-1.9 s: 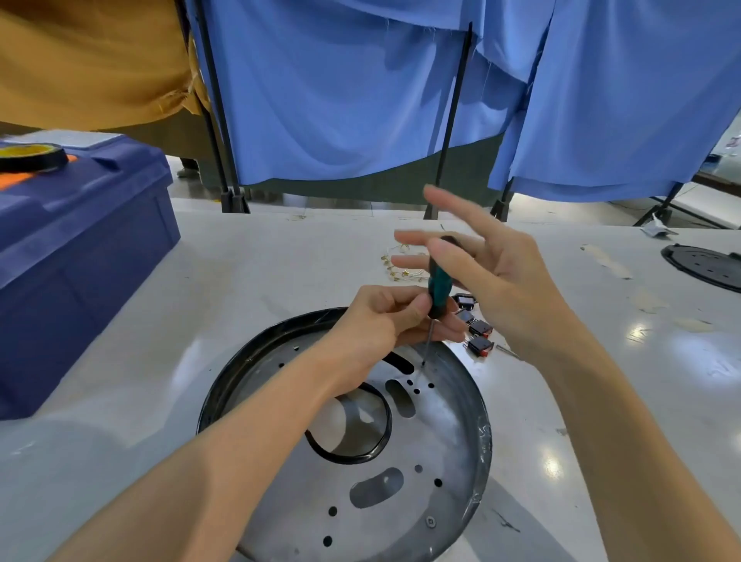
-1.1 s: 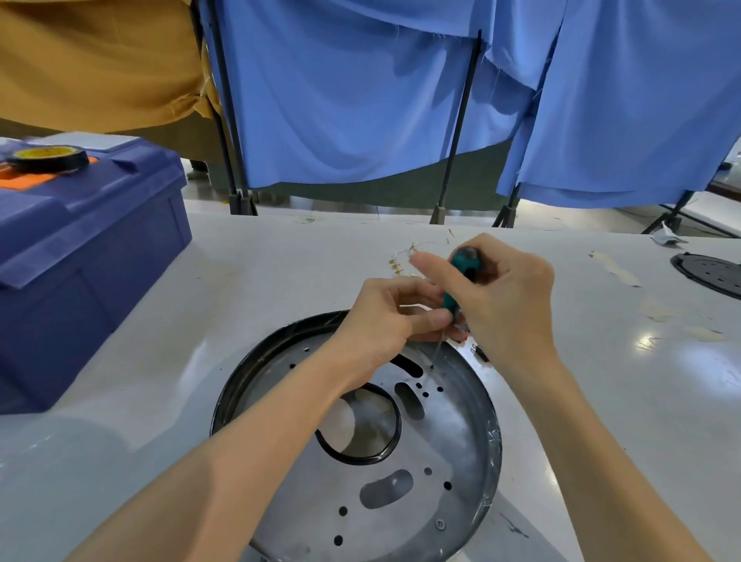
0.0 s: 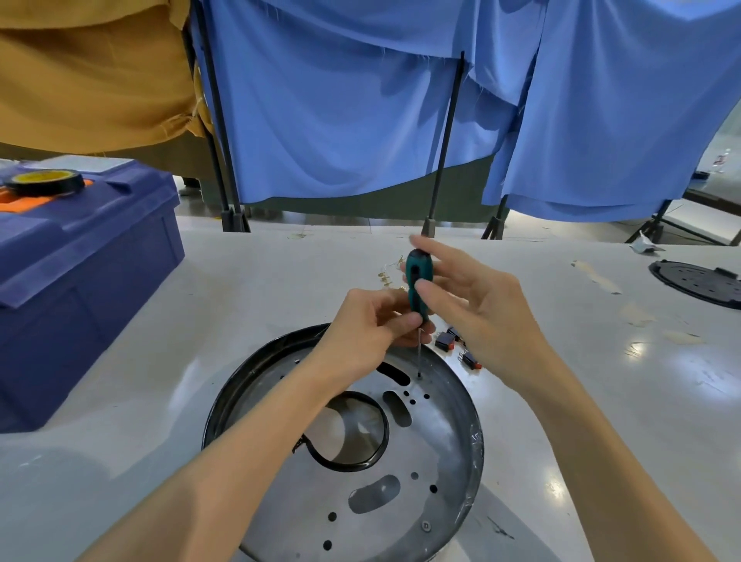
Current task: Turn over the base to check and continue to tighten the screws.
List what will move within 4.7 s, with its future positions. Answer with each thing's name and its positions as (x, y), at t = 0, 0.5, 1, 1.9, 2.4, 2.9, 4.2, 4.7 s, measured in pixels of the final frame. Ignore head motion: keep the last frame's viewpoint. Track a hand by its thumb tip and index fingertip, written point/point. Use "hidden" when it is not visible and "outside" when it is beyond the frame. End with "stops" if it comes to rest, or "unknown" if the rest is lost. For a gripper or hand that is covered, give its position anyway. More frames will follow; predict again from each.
teal-handled screwdriver: (419, 301) (414, 299) (446, 309) (436, 318) (446, 313) (496, 281) (514, 344) (533, 324)
left hand: (415, 315)/(431, 307) (413, 321)/(426, 308) (420, 377)/(423, 371) (436, 388)/(410, 375) (436, 387)/(411, 373) (436, 387)/(415, 372) (365, 339)/(368, 291) (302, 327)/(300, 325)
right hand: (420, 281)/(411, 239) (411, 278)/(406, 246) (412, 281)/(438, 268) (410, 297)/(412, 282) (431, 293)/(425, 267) (487, 251)/(497, 230) (502, 355)/(520, 354) (509, 329)/(522, 341)

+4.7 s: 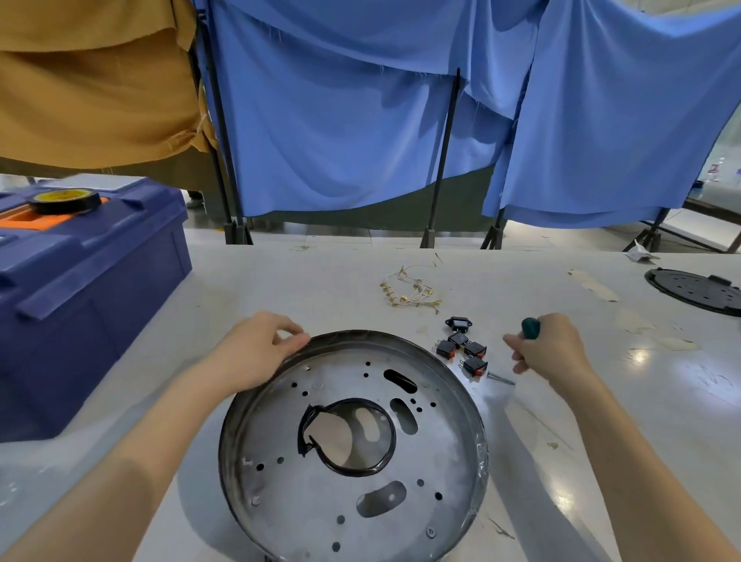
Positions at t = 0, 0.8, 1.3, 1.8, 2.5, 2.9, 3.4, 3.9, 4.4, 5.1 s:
round black and metal cooker base: (353, 450) (357, 449) (357, 449) (363, 451) (360, 454) (326, 431) (317, 423) (301, 419) (304, 401) (297, 405)
teal-handled screwdriver: (530, 331) (421, 320) (438, 323) (497, 327) (449, 334) (450, 348) (429, 340) (419, 337) (463, 378) (479, 393)
left hand: (308, 336)/(305, 334) (362, 310)/(371, 310) (378, 299)/(370, 292) (314, 356)/(322, 348) (342, 375)/(306, 357) (357, 353)/(344, 306) (381, 371)/(357, 359) (371, 384)/(367, 367) (389, 382)/(391, 353) (425, 365)/(372, 411)
right hand: (508, 336)/(520, 348) (366, 295)/(374, 307) (383, 292)/(386, 300) (454, 299)/(457, 303) (419, 348)/(442, 355) (441, 371)/(455, 369) (419, 361)/(432, 352) (411, 359)/(429, 349) (411, 355)/(428, 357) (427, 365)/(439, 367)

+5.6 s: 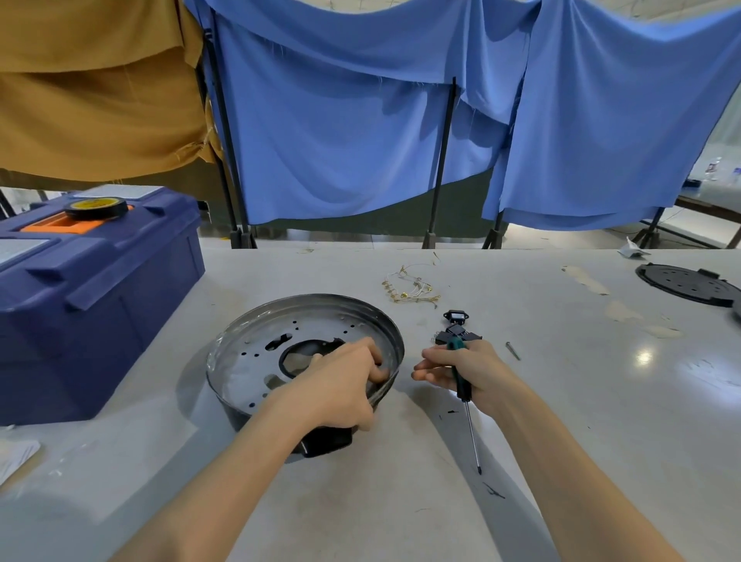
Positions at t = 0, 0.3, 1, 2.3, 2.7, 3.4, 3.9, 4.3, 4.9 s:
round black and metal cooker base: (306, 371) (305, 365) (297, 355) (320, 300) (325, 297) (312, 310) (317, 310) (325, 305) (348, 294)
teal-handled screwdriver: (462, 382) (453, 387) (425, 398) (425, 344) (422, 323) (382, 325) (379, 332) (395, 299) (408, 347)
left hand: (365, 414)/(376, 389) (361, 390)/(372, 374) (342, 377)/(348, 374) (349, 306)/(339, 293) (347, 284)/(337, 260) (317, 298)/(306, 282) (335, 293)/(320, 277) (350, 289)/(334, 279) (371, 290)/(357, 281)
right hand: (423, 358)/(424, 357) (414, 368)/(420, 361) (385, 367)/(381, 373) (394, 298)/(398, 298) (403, 261)/(389, 264) (359, 267)/(349, 263) (344, 265)/(353, 273) (364, 265)/(360, 288) (384, 281)/(386, 277)

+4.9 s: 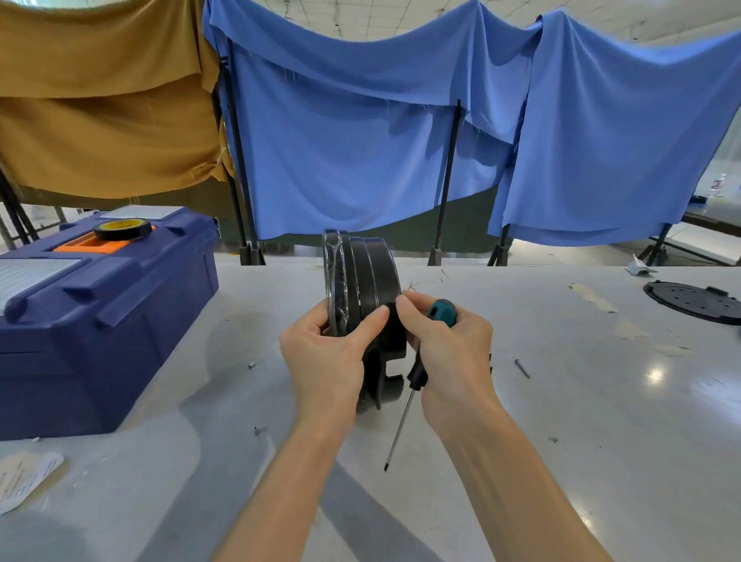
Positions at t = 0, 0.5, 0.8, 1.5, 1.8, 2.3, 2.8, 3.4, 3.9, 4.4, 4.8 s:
round black and metal cooker base: (364, 313) (351, 322) (363, 349) (362, 361) (358, 360) (357, 363) (376, 365) (358, 338) (361, 335) (356, 332) (349, 328)
teal-handled screwdriver: (421, 365) (456, 411) (443, 437) (418, 440) (413, 445) (428, 463) (490, 359) (450, 352) (451, 357) (442, 353) (528, 337)
left hand: (386, 310)/(373, 301) (403, 344)/(395, 332) (408, 387)/(422, 349) (385, 378)/(394, 413) (389, 366)/(389, 392) (380, 381)/(375, 394) (375, 411)/(367, 416) (367, 421)/(367, 405) (374, 429)/(363, 402) (371, 426)/(361, 402) (370, 417)/(361, 392)
right hand: (398, 300)/(400, 297) (431, 321)/(409, 351) (414, 341)/(424, 371) (396, 364)/(415, 384) (389, 368)/(395, 381) (387, 377)/(392, 405) (502, 319)/(503, 328) (466, 306)/(465, 325) (470, 307)/(468, 336) (461, 302)/(451, 327) (578, 298)/(554, 322)

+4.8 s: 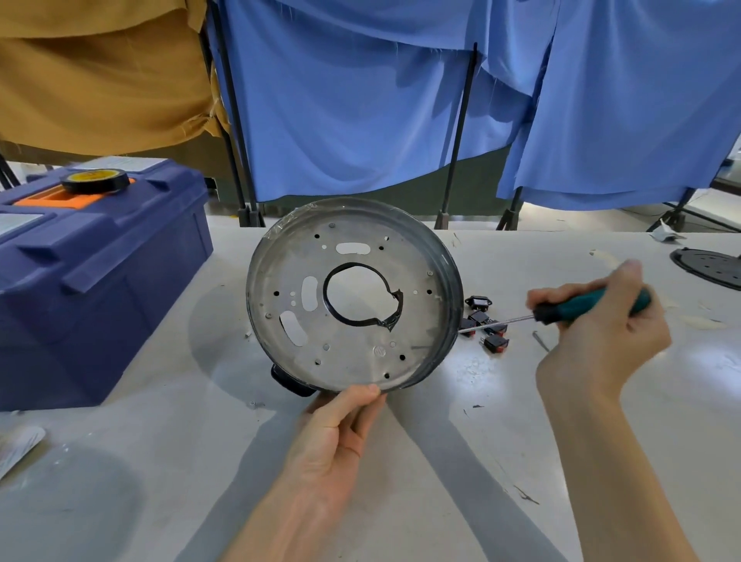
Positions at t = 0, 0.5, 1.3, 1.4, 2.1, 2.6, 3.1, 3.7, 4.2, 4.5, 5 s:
round black and metal cooker base: (354, 297) (358, 295) (363, 299) (356, 298) (362, 296) (362, 296) (364, 295) (366, 295) (369, 295) stops
teal-handled screwdriver: (564, 309) (552, 327) (529, 322) (495, 333) (435, 339) (427, 344) (429, 345) (420, 360) (417, 360) (421, 362) (408, 368)
long metal screw: (541, 341) (511, 329) (447, 304) (436, 300) (392, 368) (390, 373) (393, 373) (392, 376) (392, 378) (395, 383) (388, 381)
left hand: (378, 396)/(367, 367) (372, 386)/(363, 361) (376, 383)/(373, 362) (373, 382)/(372, 363) (379, 388)/(369, 363) (380, 388)/(370, 360) (382, 393)/(371, 365) (383, 394)/(365, 360) (386, 399)/(360, 361) stops
right hand: (631, 264)/(598, 293) (534, 336)/(546, 340) (493, 277)/(487, 270) (452, 291)/(450, 290) (399, 364)/(417, 361) (391, 375)/(412, 368) (409, 374)/(418, 371) (407, 368)/(413, 372) (411, 374)/(421, 379) (416, 378)/(422, 384) (397, 370)/(399, 369)

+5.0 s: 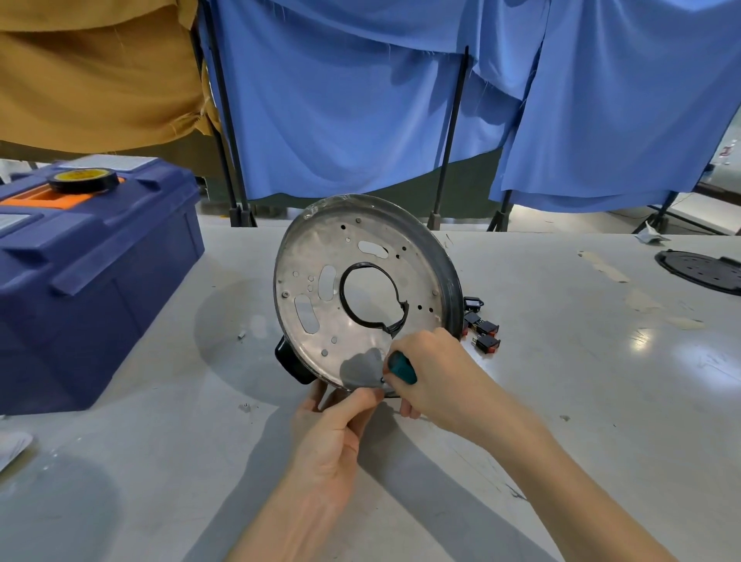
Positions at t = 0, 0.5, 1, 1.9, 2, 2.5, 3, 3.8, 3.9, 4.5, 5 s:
round black and metal cooker base: (368, 297) (389, 313) (396, 343) (390, 340) (391, 336) (388, 337) (393, 341) (385, 350) (387, 348) (399, 329) (397, 326)
teal-handled screwdriver: (403, 367) (424, 352) (425, 351) (439, 353) (446, 339) (434, 331) (410, 355) (468, 379) (464, 381) (476, 375) (469, 367)
left hand: (384, 401)/(362, 363) (383, 401)/(375, 376) (388, 397)/(385, 398) (386, 400)/(380, 397) (387, 392)/(379, 389) (370, 367)/(376, 383) (366, 383)/(369, 392) (382, 368)/(387, 391) (395, 377)/(395, 390) (388, 407)/(368, 383) (392, 403)/(373, 378)
right hand: (392, 370)/(394, 368) (407, 365)/(407, 372) (385, 371)/(400, 374) (394, 362)/(400, 359) (401, 354)/(411, 355) (389, 346)/(400, 344) (368, 363)/(384, 355) (405, 352)/(408, 354) (399, 358)/(402, 358) (429, 358)/(416, 344) (403, 337)/(422, 345)

